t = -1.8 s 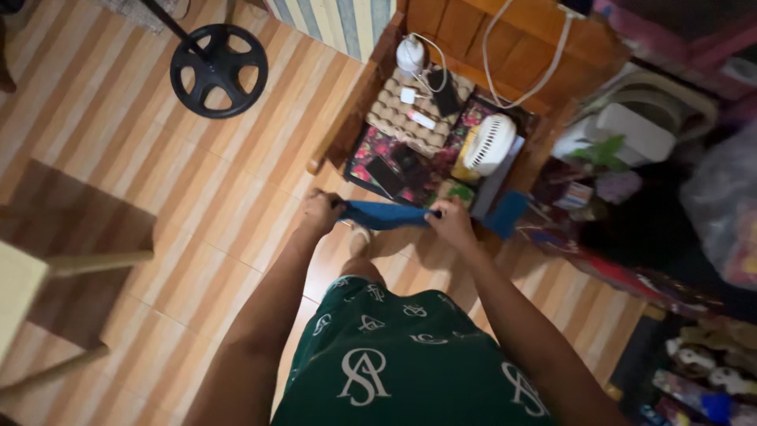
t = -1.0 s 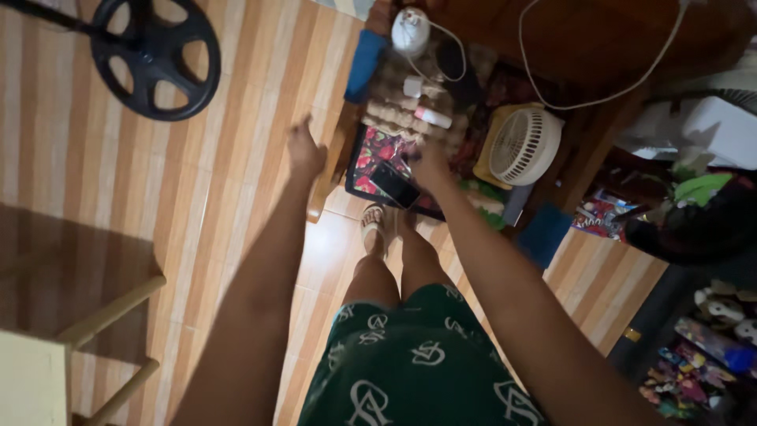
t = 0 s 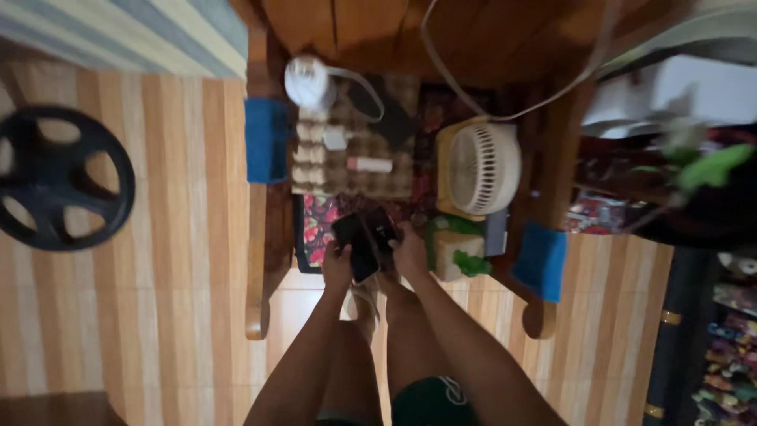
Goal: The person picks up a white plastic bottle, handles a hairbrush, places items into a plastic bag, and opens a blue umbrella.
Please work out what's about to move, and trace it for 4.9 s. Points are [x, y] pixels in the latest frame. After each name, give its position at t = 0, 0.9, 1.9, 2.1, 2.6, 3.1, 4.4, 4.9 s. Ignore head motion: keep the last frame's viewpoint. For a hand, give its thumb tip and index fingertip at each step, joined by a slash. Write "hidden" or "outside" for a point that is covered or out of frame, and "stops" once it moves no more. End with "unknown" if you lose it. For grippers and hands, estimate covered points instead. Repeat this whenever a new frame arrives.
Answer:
black smartphone with light rim: [355, 246] outside outside outside outside hidden hidden hidden
dark smartphone: [381, 234] outside hidden hidden hidden hidden hidden hidden
black smartphone: [383, 110] [383, 110] [383, 110] [383, 110] [390, 122] outside outside outside
small white tube with pink cap: [370, 164] [370, 164] [370, 164] [370, 164] [370, 164] [370, 164] [308, 113] [306, 62]
left hand: [349, 246]/[337, 240] outside [374, 151]/[374, 145] [356, 180]/[357, 168] [365, 197]/[364, 184] outside [305, 166]/[307, 157] [304, 197]/[307, 186]
right hand: [391, 241]/[400, 223] outside outside [424, 121]/[423, 109] [408, 124]/[414, 118] outside [308, 110]/[310, 91] [300, 78]/[293, 40]

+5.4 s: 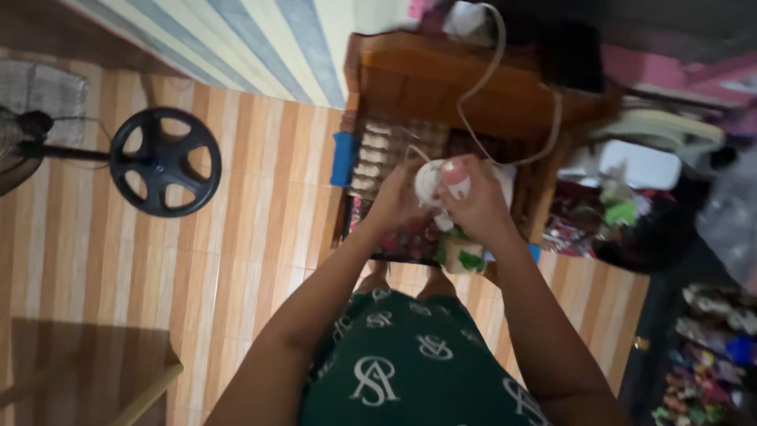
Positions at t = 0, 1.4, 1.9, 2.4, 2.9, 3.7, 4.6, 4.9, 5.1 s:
white bottle-shaped light bulb: [432, 183] [400, 242] [496, 152] [456, 251] [398, 212] [433, 176] [363, 162] [372, 205] [374, 212]
small white tube with pink cap: [457, 180] [595, 191] [577, 195] [620, 162] [499, 196] [509, 245] [476, 260] [493, 214] [481, 204]
white charger with cable: [442, 220] [529, 167] [518, 242] [550, 185] [468, 207] hidden [427, 250] [432, 248] [442, 258]
left hand: [437, 209]/[423, 162] [389, 235]/[414, 223] [473, 162]/[537, 149] [450, 253]/[504, 236] [368, 213]/[448, 199] [397, 206]/[435, 167] [322, 215]/[373, 157] [343, 224]/[382, 195] [339, 229]/[406, 201]
right hand: [437, 189]/[451, 167] [557, 197]/[554, 187] [534, 217]/[541, 199] [610, 128]/[604, 128] [480, 209]/[480, 205] [485, 250]/[482, 245] [463, 277]/[452, 272] [475, 238]/[475, 234] [470, 231]/[465, 219]

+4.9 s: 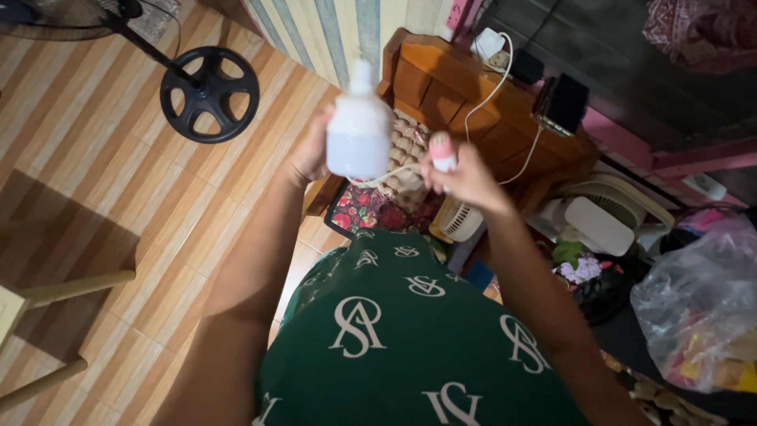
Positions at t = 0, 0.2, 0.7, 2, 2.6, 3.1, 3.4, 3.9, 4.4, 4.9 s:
white bottle-shaped light bulb: [358, 130] [357, 131] [365, 152] [376, 130] [387, 204] [395, 291] [382, 272] [365, 197] [374, 193] [392, 164]
small white tube with pink cap: [444, 155] [433, 130] [453, 110] [448, 212] [435, 264] [448, 307] [423, 279] [412, 172] [406, 122] [436, 134]
white charger with cable: [390, 178] [394, 180] [421, 183] [412, 177] [405, 248] [412, 330] [402, 313] [401, 187] [401, 139] [404, 140]
left hand: [327, 103]/[367, 109] [323, 103]/[381, 110] [356, 112]/[392, 126] [365, 106]/[408, 119] [383, 175]/[417, 203] [408, 271]/[426, 286] [375, 241]/[398, 255] [348, 181]/[373, 186] [357, 183]/[373, 184] [392, 159]/[384, 155]
right hand: [424, 171]/[426, 170] [419, 151]/[419, 140] [442, 127]/[442, 119] [439, 206]/[450, 206] [436, 250]/[416, 233] [429, 313]/[426, 304] [411, 294]/[411, 272] [408, 181]/[414, 176] [405, 129]/[408, 117] [425, 136]/[433, 129]

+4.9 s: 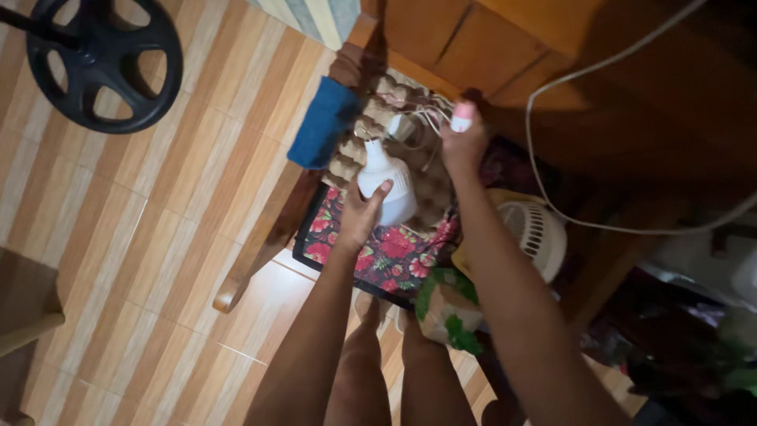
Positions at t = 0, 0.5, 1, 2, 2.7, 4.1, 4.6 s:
white bottle-shaped light bulb: [387, 187] [462, 248] outside outside outside outside hidden
small white tube with pink cap: [462, 117] [520, 244] outside outside outside outside outside
small slim toiletry item: hidden hidden hidden [564, 304] [543, 346] outside outside
left hand: [387, 183]/[371, 167] [466, 275]/[443, 213] outside [578, 326]/[574, 315] [560, 359]/[560, 346] outside outside
right hand: [443, 122]/[457, 107] [482, 244]/[503, 212] outside outside outside outside outside

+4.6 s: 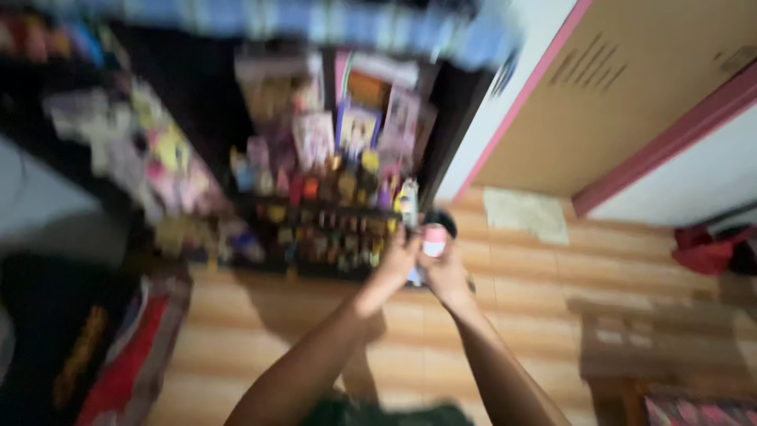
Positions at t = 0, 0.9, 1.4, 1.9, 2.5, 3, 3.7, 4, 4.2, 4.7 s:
small white tube with pink cap: [434, 241] outside outside outside outside outside hidden hidden hidden hidden
small slim toiletry item: [409, 213] outside hidden hidden hidden hidden hidden hidden hidden hidden
left hand: [420, 232]/[422, 221] outside outside outside outside outside [384, 130]/[383, 124] [338, 253]/[331, 249] [308, 283]/[299, 281] [164, 292]/[157, 295]
right hand: [417, 248]/[419, 233] outside outside outside outside outside [404, 120]/[392, 116] [363, 232]/[345, 233] [334, 268]/[313, 273] [184, 280]/[167, 286]

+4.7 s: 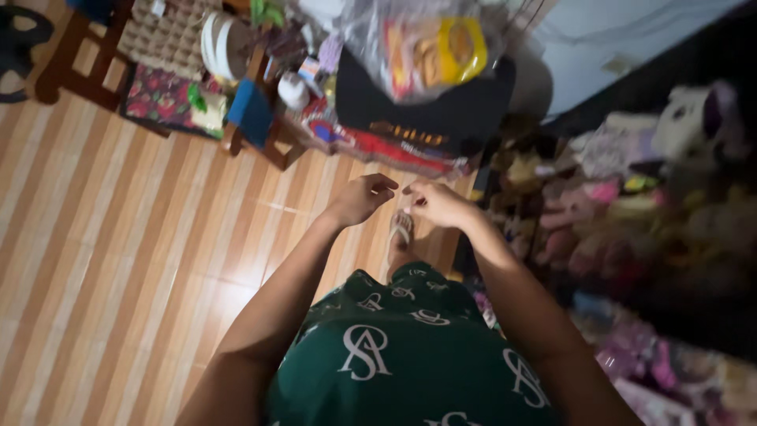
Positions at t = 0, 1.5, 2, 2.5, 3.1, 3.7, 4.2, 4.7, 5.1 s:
clear plastic bag with snack packs: [423, 50] outside outside outside outside [295, 97] [137, 177] [64, 136] [63, 120]
left hand: [389, 196]/[392, 188] outside [452, 2]/outside [439, 56]/[427, 47] [342, 26]/[346, 38] [244, 129]/[257, 124] [128, 218]/[142, 204] [89, 161]/[66, 179] [73, 160]/[70, 155]
right hand: [407, 210]/[408, 193] [451, 38]/[461, 22] [446, 55]/[458, 41] outside outside [288, 69]/[275, 81] [176, 169]/[166, 167] [52, 156]/[41, 152] [92, 99]/[91, 99]

